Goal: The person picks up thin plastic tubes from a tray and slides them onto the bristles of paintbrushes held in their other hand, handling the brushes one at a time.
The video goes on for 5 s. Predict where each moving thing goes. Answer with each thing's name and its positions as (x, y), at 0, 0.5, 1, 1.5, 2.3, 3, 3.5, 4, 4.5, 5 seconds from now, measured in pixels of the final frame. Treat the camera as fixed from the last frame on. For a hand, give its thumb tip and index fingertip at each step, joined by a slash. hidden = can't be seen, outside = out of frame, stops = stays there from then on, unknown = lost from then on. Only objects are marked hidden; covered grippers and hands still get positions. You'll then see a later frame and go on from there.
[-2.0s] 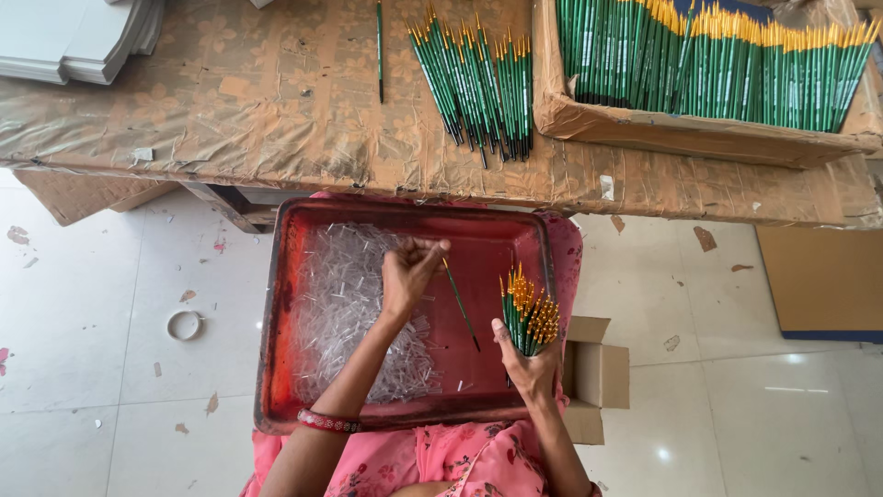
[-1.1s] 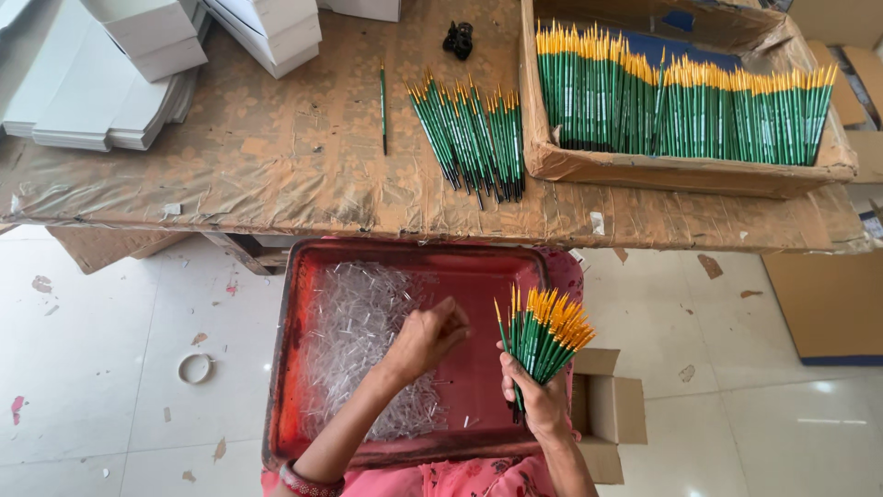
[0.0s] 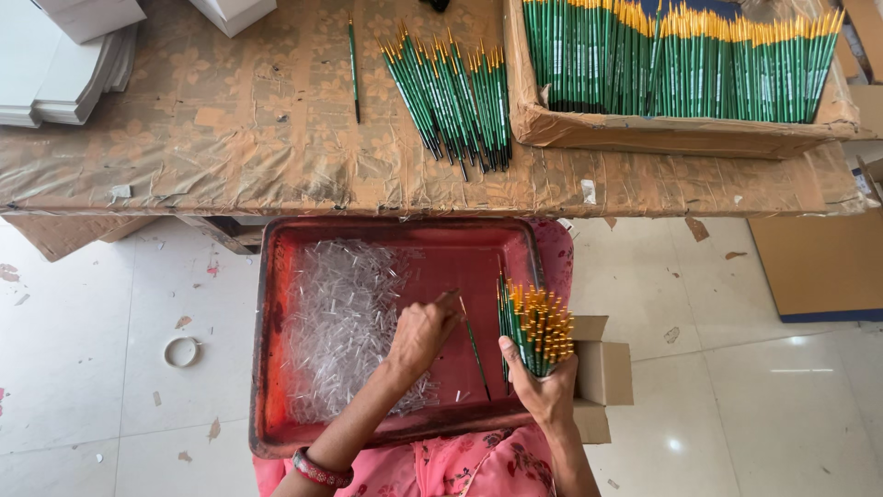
bundle of green paintbrushes: (537, 338) (550, 365) (514, 365) (568, 345) (553, 369) (520, 341) (555, 365) (543, 368) (531, 331) (543, 325)
green paintbrush: hidden hidden hidden hidden (498, 355) (483, 366) hidden hidden hidden hidden
green paintbrush: hidden hidden hidden hidden hidden hidden (507, 350) (492, 355) (492, 327) (492, 327)
left hand: (464, 308)/(455, 290) (466, 285)/(482, 280) (478, 299)/(469, 303) (432, 362)/(433, 359) (478, 301)/(491, 295) (474, 320)/(469, 299) (479, 302)/(495, 293) (478, 308)/(479, 311) (449, 321)/(440, 319) (415, 341)/(418, 343)
right hand: (504, 339)/(507, 353) (500, 374)/(501, 364) (490, 369)/(495, 367) (526, 349)/(528, 349) (496, 376)/(498, 367) (504, 350)/(514, 346) (505, 371)/(507, 367) (493, 368)/(497, 365) (501, 336)/(507, 344) (510, 330)/(512, 332)

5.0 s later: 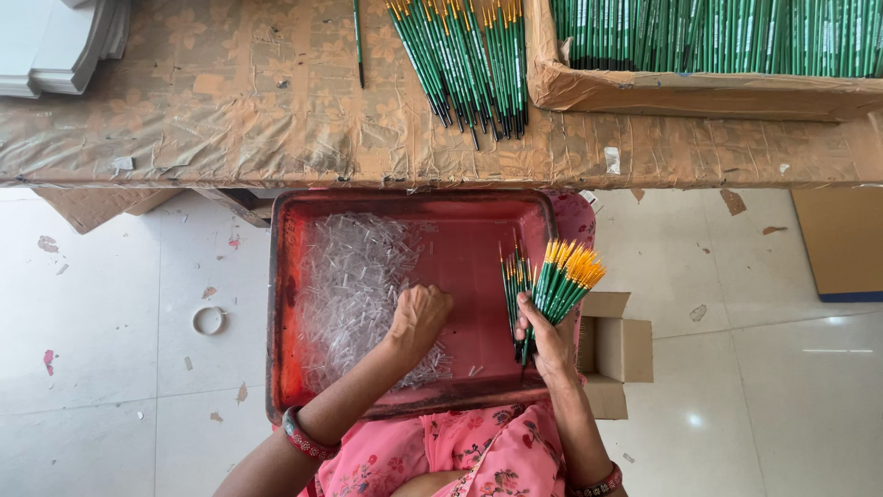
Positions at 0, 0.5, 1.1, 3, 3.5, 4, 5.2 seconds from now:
bundle of green paintbrushes: (557, 293) (481, 324) (588, 280) hidden hidden (535, 274) (556, 364)
right hand: (522, 298)/(524, 300) (466, 356)/(470, 357) (543, 295)/(540, 292) (376, 142)/(386, 118) (430, 180)/(446, 146) (512, 262)/(539, 225) (513, 364)/(517, 350)

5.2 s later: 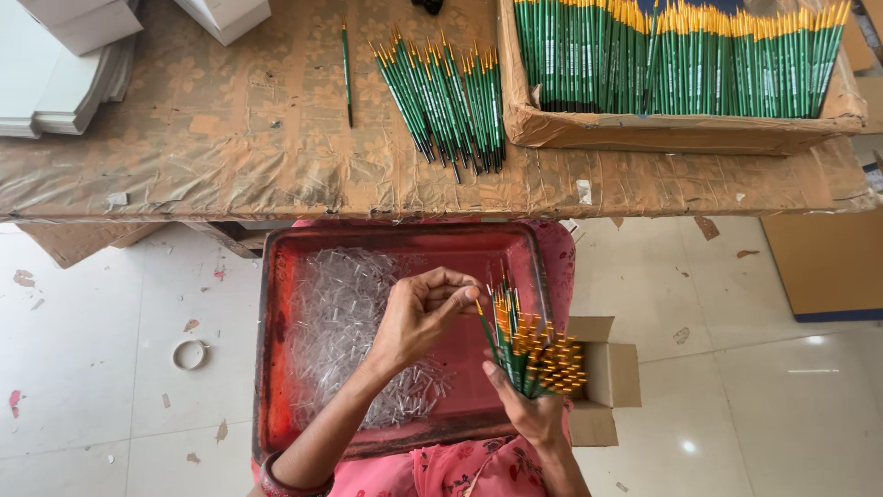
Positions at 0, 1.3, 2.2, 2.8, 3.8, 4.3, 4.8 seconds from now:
bundle of green paintbrushes: (535, 362) (547, 337) (545, 360) (546, 352) (544, 358) (516, 360) (515, 334)
left hand: (469, 292)/(474, 285) (463, 312)/(464, 289) (472, 282)/(490, 278) (489, 299)/(497, 296) (468, 290)/(484, 283) (463, 293)/(462, 297) (448, 294)/(454, 285)
right hand: (495, 364)/(499, 350) (509, 341)/(519, 338) (496, 367)/(497, 359) (497, 362)/(500, 353) (499, 367)/(500, 356) (484, 359)/(489, 356) (483, 337)/(482, 339)

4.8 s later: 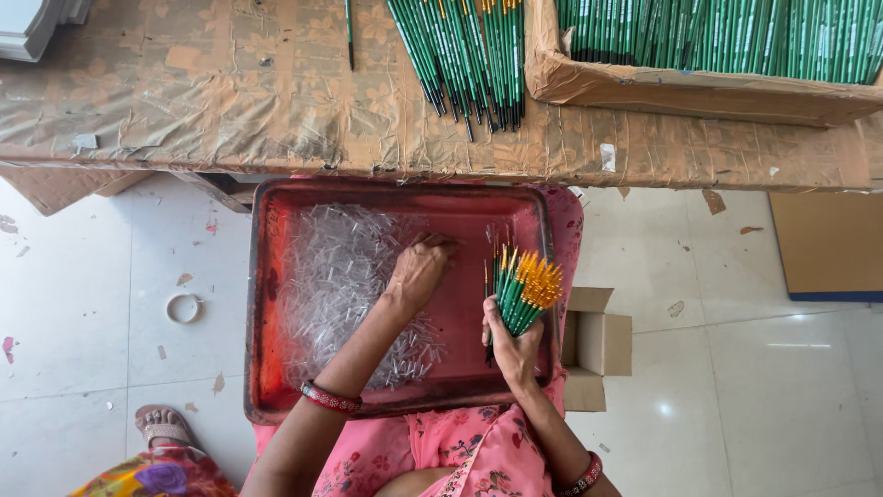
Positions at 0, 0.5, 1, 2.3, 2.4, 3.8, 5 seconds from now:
bundle of green paintbrushes: (521, 300) (549, 302) (551, 299) (566, 333) (559, 332) (525, 300) (502, 304)
left hand: (451, 256)/(458, 246) (475, 236)/(490, 226) (465, 246)/(465, 242) (492, 262)/(503, 257) (492, 266)/(498, 261) (470, 279)/(464, 255) (416, 259)/(405, 254)
right hand: (488, 302)/(487, 303) (518, 297)/(512, 306) (517, 296)/(512, 306) (509, 334)/(509, 324) (507, 330)/(506, 323) (503, 308)/(514, 304) (505, 316)/(513, 318)

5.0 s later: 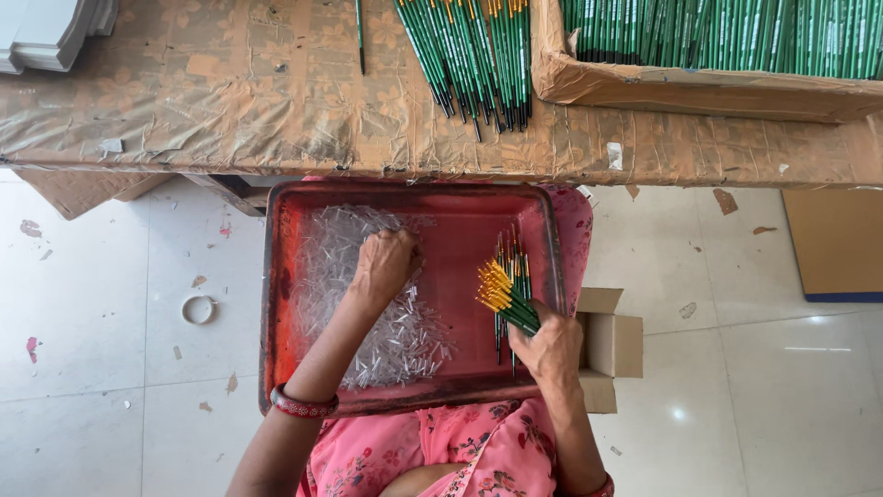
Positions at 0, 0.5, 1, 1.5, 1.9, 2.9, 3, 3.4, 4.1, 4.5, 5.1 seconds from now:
bundle of green paintbrushes: (510, 302) (513, 300) (560, 295) (566, 324) (565, 324) (566, 328) (559, 326) (559, 306) (570, 326) (523, 309) (559, 327)
left hand: (425, 256)/(415, 252) (425, 270)/(430, 265) (422, 267)/(424, 259) (488, 254)/(503, 251) (498, 261)/(504, 258) (491, 257)/(502, 258) (492, 261)/(498, 261) (472, 279)/(472, 263) (495, 259)/(507, 257) (478, 278)/(472, 261) (486, 264)/(500, 259)
right hand: (513, 314)/(520, 316) (487, 312)/(483, 320) (525, 297)/(520, 299) (510, 326)/(512, 322) (511, 324)/(514, 319) (508, 331)/(509, 324) (508, 327)/(508, 320) (520, 309)/(528, 302) (515, 336)/(517, 325) (502, 322)/(514, 315) (505, 332)/(509, 330)

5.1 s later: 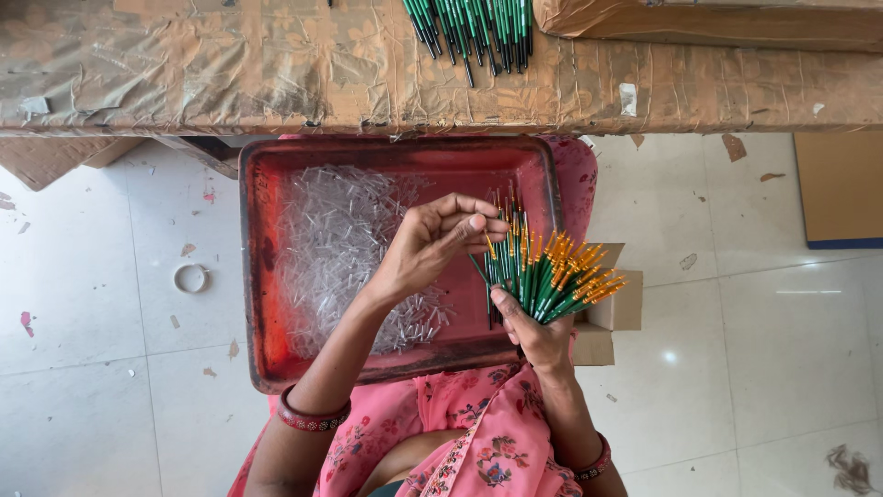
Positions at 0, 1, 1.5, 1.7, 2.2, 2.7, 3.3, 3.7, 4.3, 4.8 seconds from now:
bundle of green paintbrushes: (559, 286) (539, 258) (483, 273) (509, 258) (564, 251) (577, 287) (517, 276) (575, 274) (575, 289) (524, 276)
left hand: (477, 220)/(493, 214) (408, 223)/(405, 203) (403, 204)/(405, 205) (415, 199)/(419, 188) (429, 211)/(429, 198) (489, 216)/(508, 214) (488, 228)/(495, 224) (491, 241)/(495, 228) (490, 215)/(507, 209) (483, 218)/(481, 211)
right hand: (500, 292)/(504, 290) (510, 265)/(520, 267) (460, 288)/(460, 301) (481, 270)/(481, 280) (528, 258)/(519, 255) (516, 289)/(520, 282) (503, 280)/(512, 275) (523, 279)/(516, 266) (510, 289)/(513, 289) (504, 275)/(514, 276)

